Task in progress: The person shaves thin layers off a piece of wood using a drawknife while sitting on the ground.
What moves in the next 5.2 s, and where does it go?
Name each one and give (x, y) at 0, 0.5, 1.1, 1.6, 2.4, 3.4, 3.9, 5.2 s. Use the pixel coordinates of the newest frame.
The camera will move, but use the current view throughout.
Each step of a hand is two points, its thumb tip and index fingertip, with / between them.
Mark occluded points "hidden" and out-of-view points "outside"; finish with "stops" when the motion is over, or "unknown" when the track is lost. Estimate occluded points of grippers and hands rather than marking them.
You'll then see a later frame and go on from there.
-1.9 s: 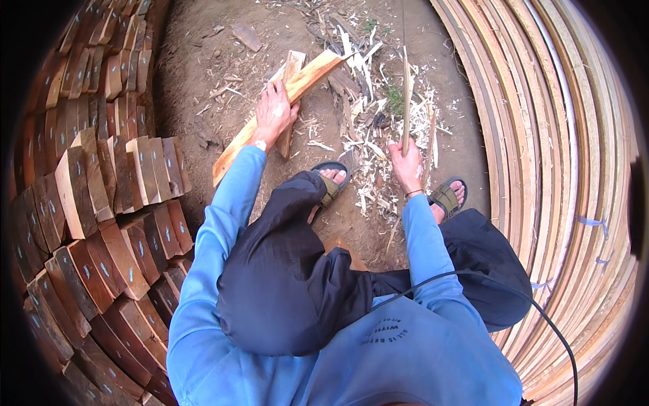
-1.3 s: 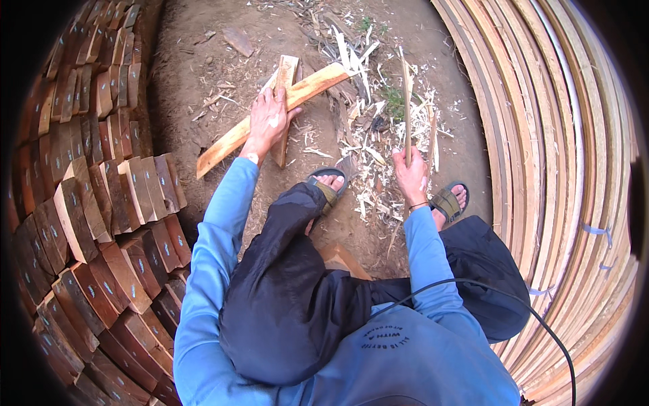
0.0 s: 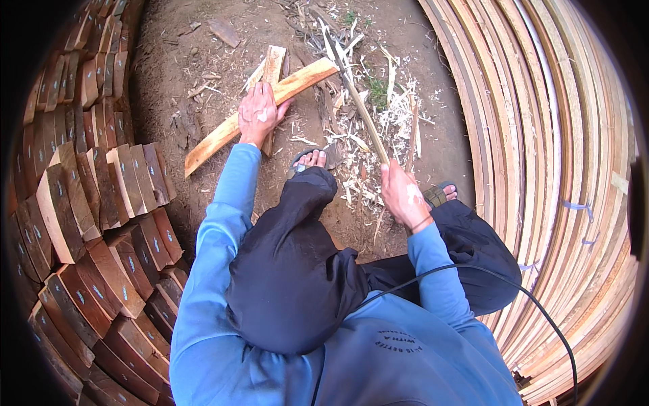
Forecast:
hand saw with long wooden handle: (365, 117) (368, 137) (370, 132) (383, 111) (367, 104) (370, 110) (376, 130) (370, 111)
left hand: (290, 101)/(268, 91) (289, 99)/(267, 91) (282, 101)/(265, 87) stops
right hand: (384, 171)/(389, 172) (387, 200)/(394, 199) (393, 185)/(391, 195) (404, 201)/(395, 197) (397, 175)/(401, 175) (385, 148)/(380, 119) (401, 185)/(397, 145) (391, 137)/(387, 112)

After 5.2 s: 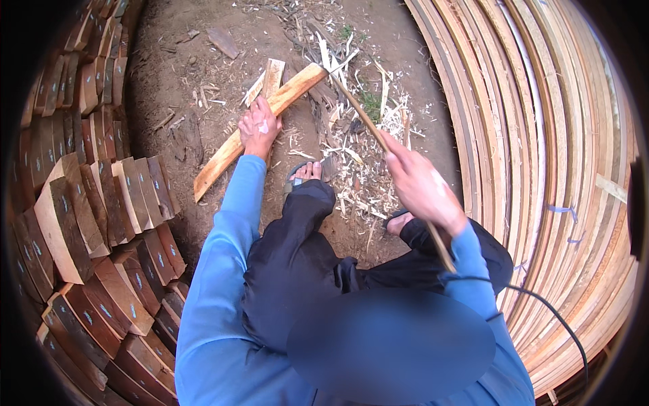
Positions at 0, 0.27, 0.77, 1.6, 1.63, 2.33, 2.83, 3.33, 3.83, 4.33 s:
hand saw with long wooden handle: (373, 130) (370, 125) (384, 139) (364, 126) (364, 128) (377, 148) (377, 147) (368, 135) stops
right hand: (393, 155)/(388, 131) (388, 152)/(382, 130) (406, 168)/(397, 146) (378, 149)/(375, 129) (381, 159)/(378, 138) (391, 176)/(385, 149) (392, 173)/(386, 153) (387, 161)/(380, 140) (383, 159)/(378, 139) (385, 165)/(380, 144)

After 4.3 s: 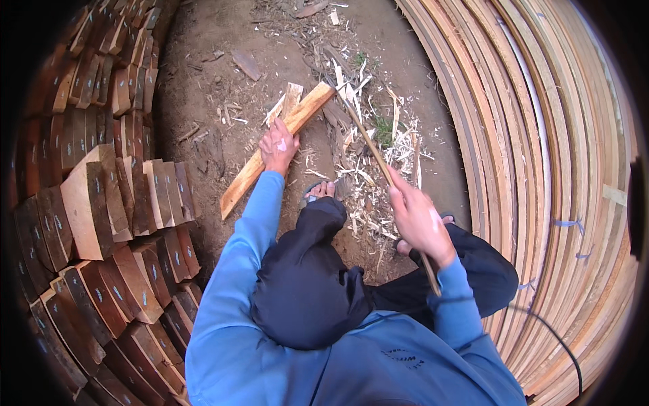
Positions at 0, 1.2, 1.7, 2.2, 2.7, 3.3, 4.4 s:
orange wooden plank with angled ends: (273, 145) (275, 143) (340, 85) (527, 163) (465, 179) (409, 117) (438, 193)
hand saw with long wooden handle: (378, 157) (375, 146) (531, 168) (621, 278) (586, 207) (400, 165) (413, 246)
left hand: (294, 134)/(278, 125) (298, 129)/(277, 123) (368, 107)/(329, 79) (510, 185)/(528, 145) (478, 204)/(475, 173) (446, 136)/(429, 105) (415, 181)/(422, 163)
right hand: (392, 184)/(389, 164) (381, 166)/(382, 154) (493, 204)/(484, 211) (598, 240)/(590, 238) (555, 220)/(529, 204) (382, 199)/(395, 201) (537, 232)/(515, 228)

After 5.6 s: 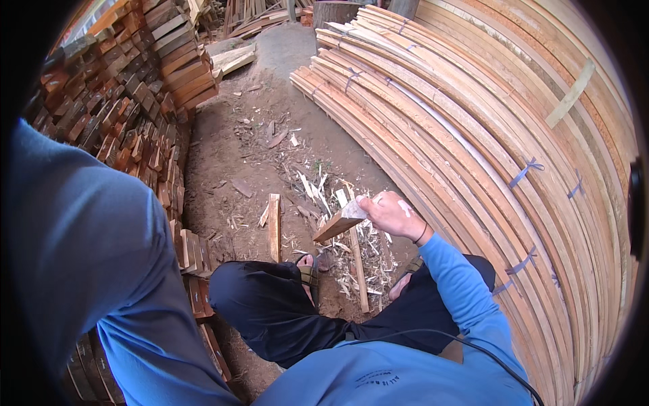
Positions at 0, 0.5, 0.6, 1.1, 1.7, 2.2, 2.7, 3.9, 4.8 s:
orange wooden plank with angled ends: (340, 222) (346, 223) (347, 222) (346, 220) (344, 213) (347, 202) (343, 208) (328, 206) (270, 157)
right hand: (359, 204)/(373, 216) (370, 202)/(384, 219) (371, 198)/(384, 214) (368, 186)/(381, 217) (364, 187)/(382, 211) (376, 185)/(395, 218) (377, 197)/(393, 230) (374, 189)/(389, 223) (351, 290)/(368, 288)

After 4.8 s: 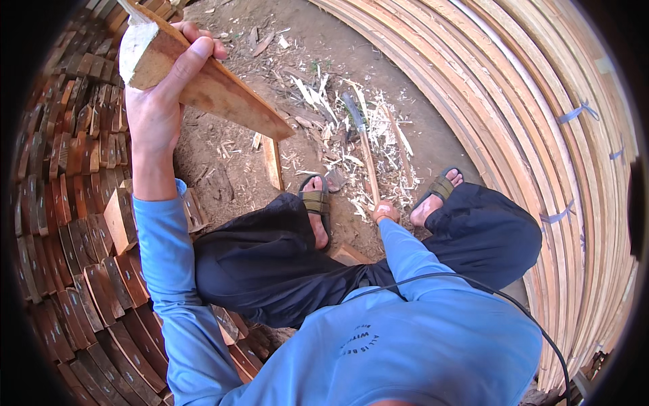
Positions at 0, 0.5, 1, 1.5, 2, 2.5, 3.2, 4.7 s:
orange wooden plank with angled ends: (208, 86) (253, 55) (300, 88) (298, 101) (301, 107) (297, 114) (301, 107) (303, 108)
hand saw with long wooden handle: (367, 157) (373, 144) (380, 142) (349, 164) (351, 151) (351, 160) (353, 155) (359, 152)
left hand: (200, 45)/(198, 31) outside (260, 56)/(257, 53) (268, 84)/(255, 82) (267, 81)/(258, 94) (247, 89)/(257, 99) (250, 80)/(260, 89) (257, 84)/(264, 92)
right hand: (366, 208)/(384, 204) (380, 177)/(383, 182) (399, 192)/(390, 198) (374, 212)/(372, 186) (378, 203)/(378, 218) (383, 205)/(384, 223) (384, 197)/(385, 213) (394, 196)/(394, 215)

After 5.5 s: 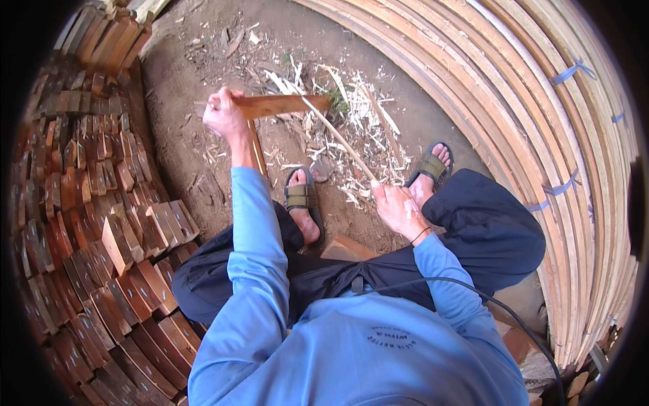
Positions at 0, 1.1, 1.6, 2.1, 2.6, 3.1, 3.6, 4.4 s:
orange wooden plank with angled ends: (274, 105) (274, 106) (277, 105) (275, 106) (274, 107) (274, 107) (274, 108) (283, 82)
hand saw with long wooden handle: (343, 142) (352, 150) (352, 152) (347, 146) (346, 153) (354, 153) (363, 152) (338, 79)
left hand: (224, 89)/(231, 93) (224, 92)/(229, 100) (224, 92)/(229, 100) (223, 93)/(228, 100) (221, 95)/(227, 100) (219, 96)/(225, 100) (217, 97)/(223, 102) (253, 19)/(265, 23)
right hand: (376, 181)/(383, 200) (379, 187)/(385, 206) (381, 184)/(388, 204) (381, 184)/(390, 205) (381, 184)/(388, 205) (382, 187)/(391, 208) (387, 182)/(391, 202) (400, 143)/(404, 156)

